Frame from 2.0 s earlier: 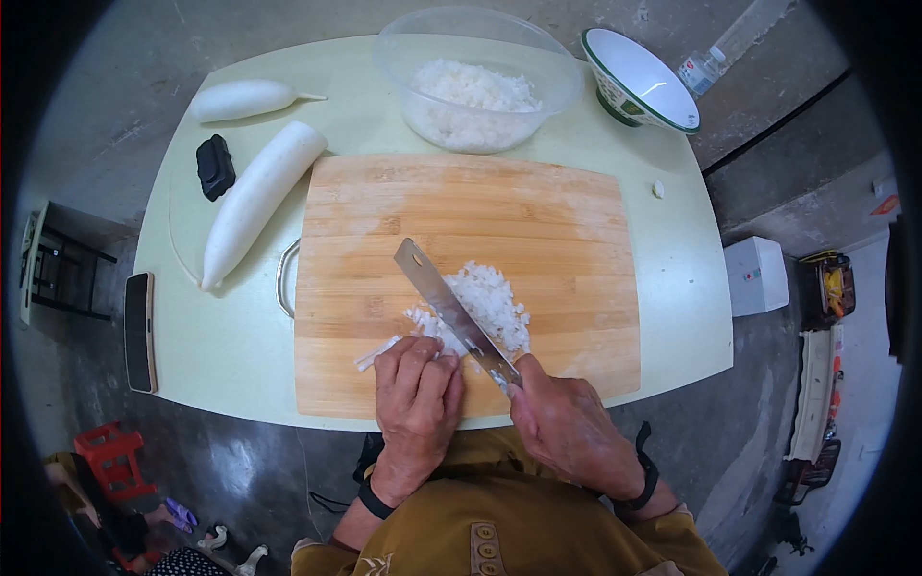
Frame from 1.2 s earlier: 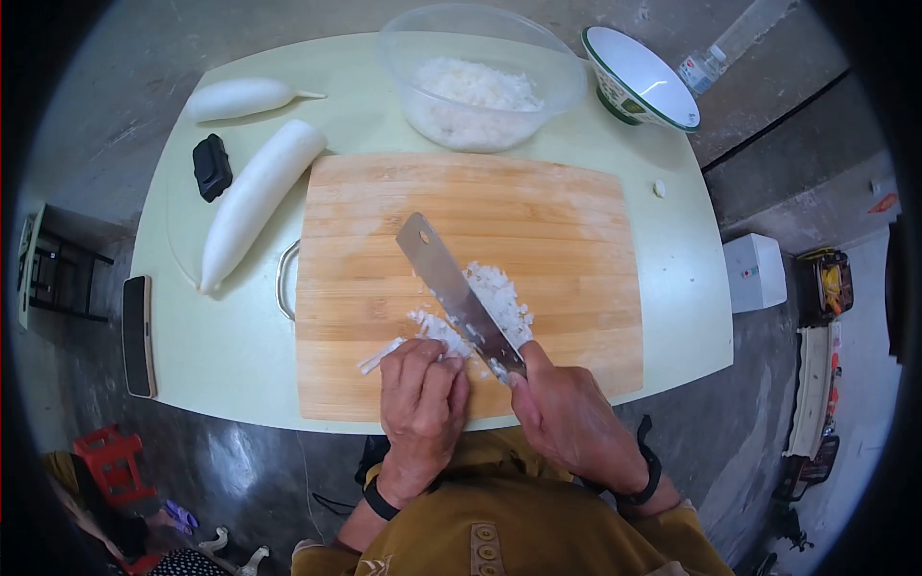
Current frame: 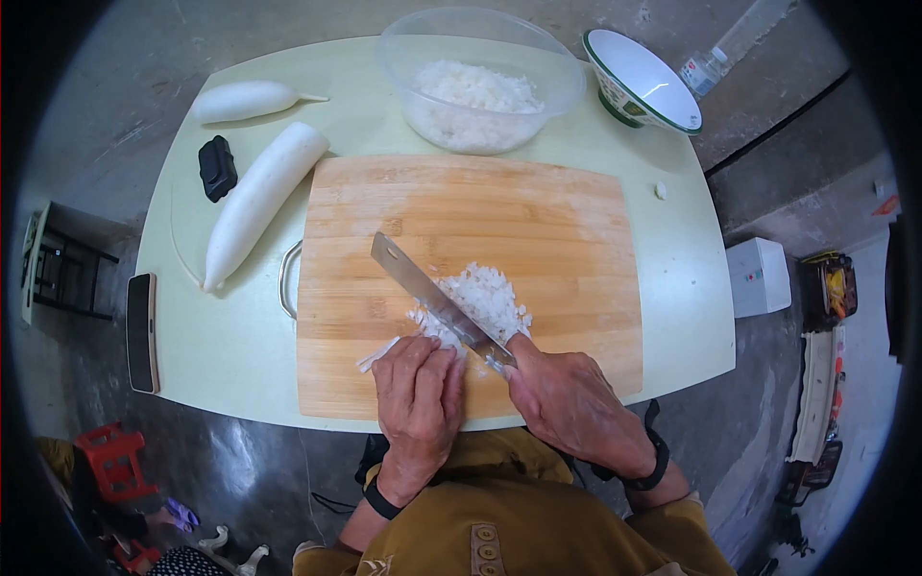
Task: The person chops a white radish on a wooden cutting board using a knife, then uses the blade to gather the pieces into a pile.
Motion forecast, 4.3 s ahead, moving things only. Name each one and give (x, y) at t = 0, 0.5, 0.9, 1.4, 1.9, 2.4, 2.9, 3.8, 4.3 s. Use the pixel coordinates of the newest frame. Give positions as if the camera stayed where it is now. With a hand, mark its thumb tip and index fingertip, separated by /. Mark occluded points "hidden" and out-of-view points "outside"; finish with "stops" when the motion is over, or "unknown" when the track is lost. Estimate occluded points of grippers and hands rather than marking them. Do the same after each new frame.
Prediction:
steel cleaver knife: (441, 302) (421, 296) (437, 298) (421, 300) (434, 307) (412, 298) (445, 289) (431, 321) (435, 288)
right hand: (510, 377)/(521, 363) (490, 373)/(497, 354) (516, 371)/(524, 354) (497, 374)/(504, 356) (516, 378)/(525, 360) (487, 371)/(489, 351) (509, 369)/(523, 353) (509, 396)/(515, 372) (503, 373)/(512, 357)

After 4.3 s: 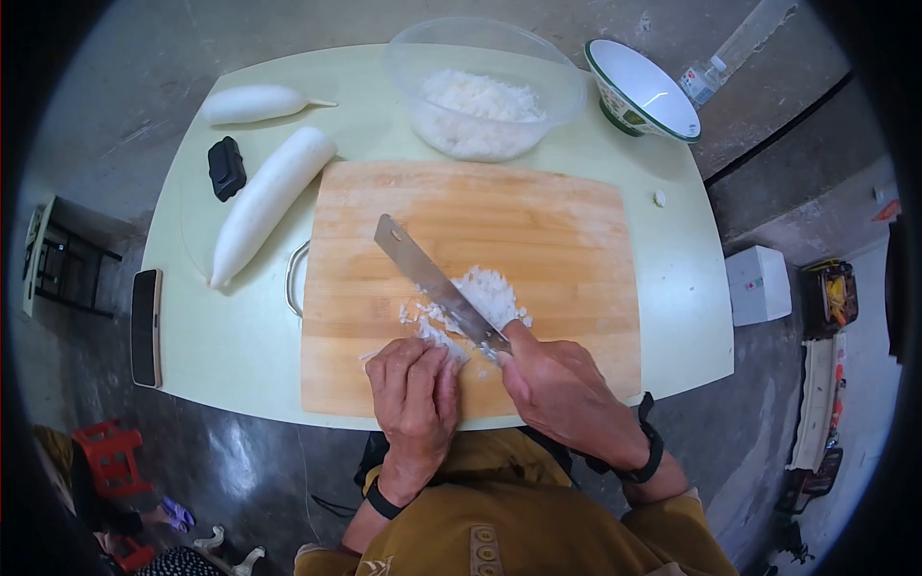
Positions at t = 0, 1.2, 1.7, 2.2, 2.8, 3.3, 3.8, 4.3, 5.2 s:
steel cleaver knife: (439, 288) (445, 316) (437, 327) (438, 331) (419, 310) (436, 339) (418, 307) (438, 346) (432, 343)
right hand: (504, 371)/(513, 355) (519, 388)/(528, 373) (512, 401)/(518, 380) (515, 400)/(525, 380) (493, 378)/(500, 364) (513, 407)/(523, 391) (488, 382)/(495, 362) (514, 419)/(519, 396) (512, 411)/(520, 394)

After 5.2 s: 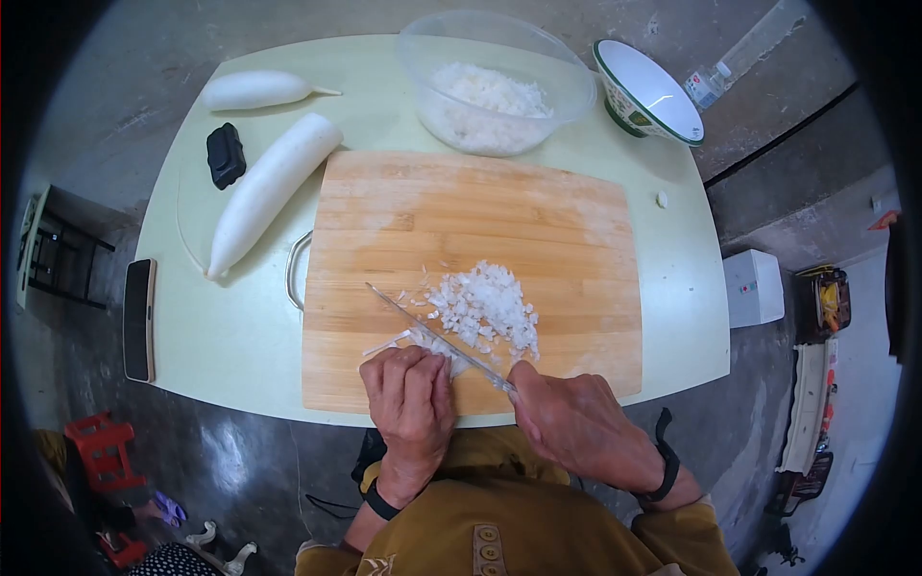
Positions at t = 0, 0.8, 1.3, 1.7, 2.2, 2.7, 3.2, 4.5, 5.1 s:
steel cleaver knife: (439, 338) (439, 309) (434, 347) (400, 327) (438, 345) (404, 328) (445, 303) (448, 314) (413, 326)
left hand: (441, 363)/(436, 359) (436, 373)/(424, 360) (435, 364)/(427, 355) (434, 365)/(430, 359) (436, 368)/(428, 362) (437, 368)/(433, 359) (408, 359)/(405, 341) (415, 363)/(408, 342) (419, 359)/(415, 350)
right hand: (520, 408)/(528, 391) (512, 386)/(523, 372) (521, 411)/(524, 403) (486, 403)/(485, 383) (516, 416)/(521, 395) (486, 406)/(489, 385) (514, 382)/(526, 373) (515, 384)/(525, 372) (490, 408)/(498, 381)

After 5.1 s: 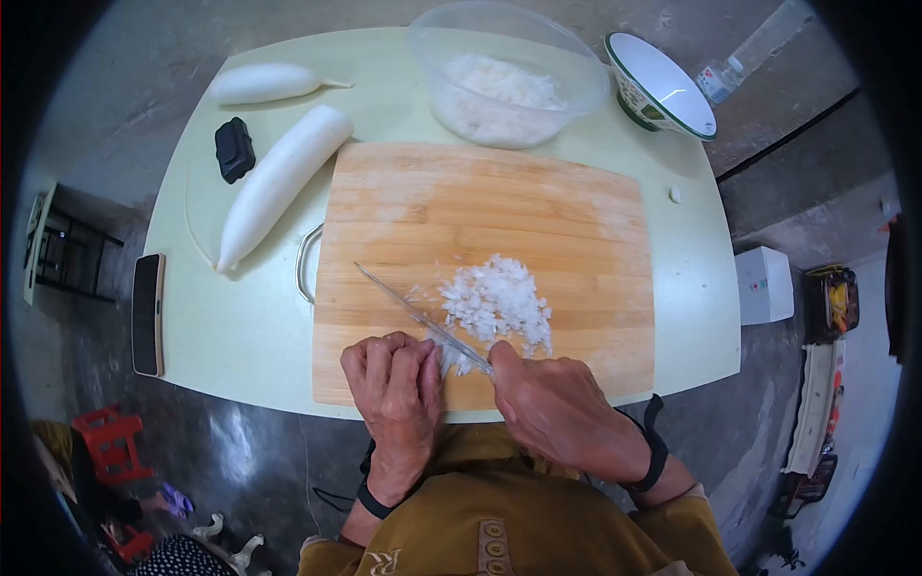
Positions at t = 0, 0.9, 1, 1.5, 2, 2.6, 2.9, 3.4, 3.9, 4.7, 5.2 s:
steel cleaver knife: (425, 320) (436, 344) (430, 345) (398, 328) (434, 344) (400, 324) (427, 335) (406, 339) (419, 334) (414, 319) (381, 335)
bunch of white radish strips: (445, 354) (442, 357) (441, 357) (439, 359) (437, 360) (434, 363) (433, 364) (432, 362) (432, 361) (425, 361) hidden
left hand: (430, 353)/(427, 343) (439, 366)/(430, 355) (439, 368)/(433, 356) (434, 368)/(428, 355) (437, 371)/(426, 362) (434, 372)/(429, 362) (434, 378)/(423, 370) (432, 375)/(430, 366) (434, 373)/(420, 365) (429, 373)/(418, 369) (424, 375)/(422, 370)
right hand: (502, 403)/(510, 376) (521, 412)/(524, 401) (518, 419)/(520, 396) (484, 401)/(488, 383) (523, 417)/(526, 399) (486, 399)/(492, 384) (511, 408)/(518, 393) (495, 415)/(496, 395) (502, 404)/(509, 389) (492, 397)/(502, 380) (469, 420)/(473, 396)

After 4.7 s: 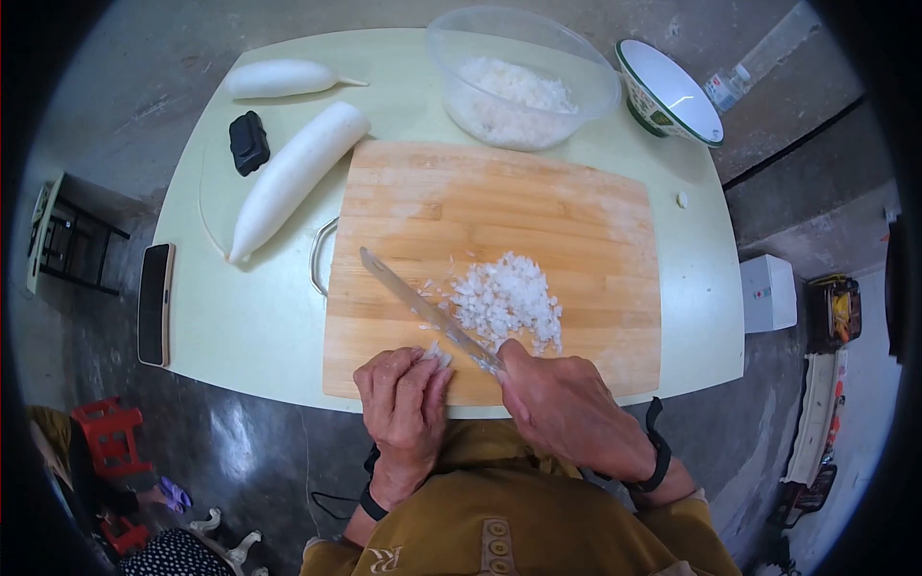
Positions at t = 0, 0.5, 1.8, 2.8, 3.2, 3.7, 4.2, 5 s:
steel cleaver knife: (429, 312) (396, 328) (424, 328) (417, 326) (400, 315) (467, 291) (438, 312) (418, 315)
left hand: (441, 367)/(431, 363) (436, 370)/(435, 364) (437, 365)/(431, 361) (428, 367)/(425, 362) (427, 366)/(426, 363) (440, 351)/(441, 343) (438, 356)/(437, 348) unknown
right hand: (504, 392)/(514, 375) (480, 414)/(486, 391) (499, 406)/(508, 381) (491, 405)/(499, 379) (476, 391)/(484, 373) (533, 370)/(544, 358) (513, 388)/(518, 368) (497, 392)/(500, 366)

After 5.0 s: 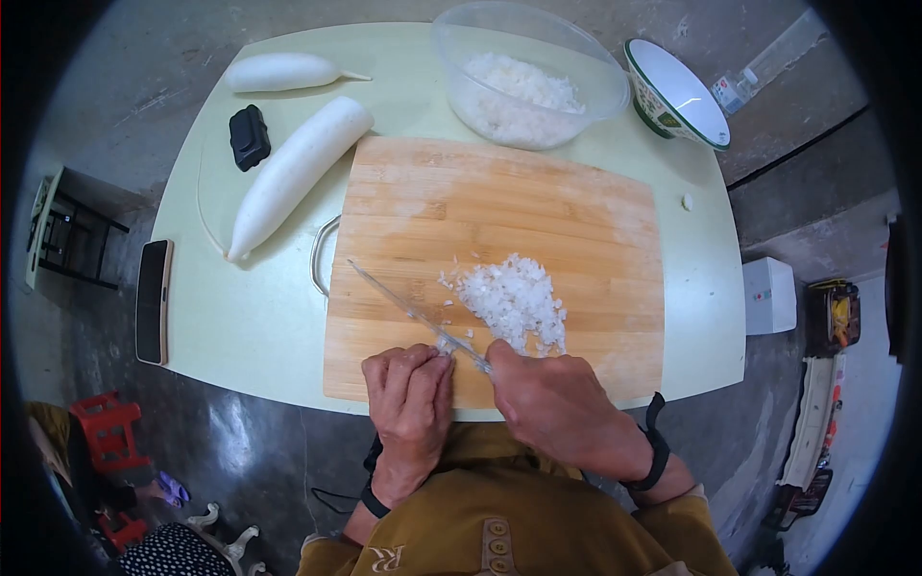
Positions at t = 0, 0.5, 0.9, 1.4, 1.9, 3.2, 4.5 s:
steel cleaver knife: (421, 317) (424, 312) (404, 309) (437, 317) (432, 302) (427, 316) (412, 322)
right hand: (500, 396)/(503, 371) (503, 388)/(512, 371) (486, 382)/(486, 368) (515, 394)/(523, 378) (506, 380)/(513, 362) (494, 400)/(503, 379) (484, 400)/(490, 370)

